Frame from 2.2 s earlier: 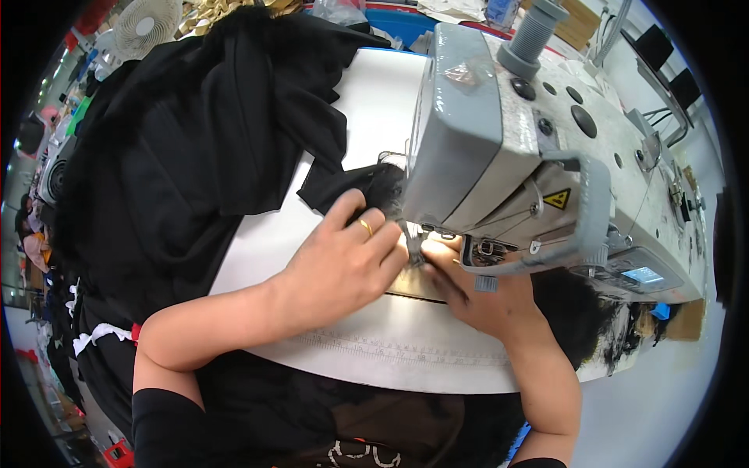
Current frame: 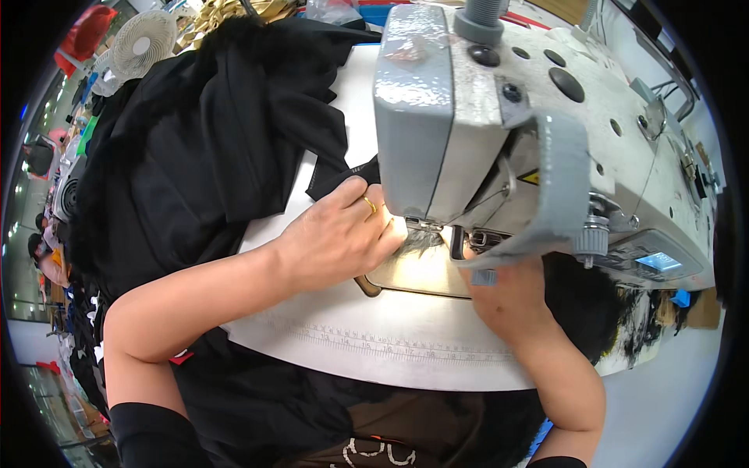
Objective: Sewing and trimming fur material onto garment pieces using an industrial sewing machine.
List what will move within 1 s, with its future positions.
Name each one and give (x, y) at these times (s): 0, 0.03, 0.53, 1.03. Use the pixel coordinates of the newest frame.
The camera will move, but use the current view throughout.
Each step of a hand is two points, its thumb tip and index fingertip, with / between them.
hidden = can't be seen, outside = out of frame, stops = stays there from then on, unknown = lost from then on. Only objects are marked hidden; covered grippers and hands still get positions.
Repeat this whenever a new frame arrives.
right hand: (474, 267)/(476, 269) (475, 267)/(473, 266) (489, 257)/(484, 249) (486, 249)/(482, 244)

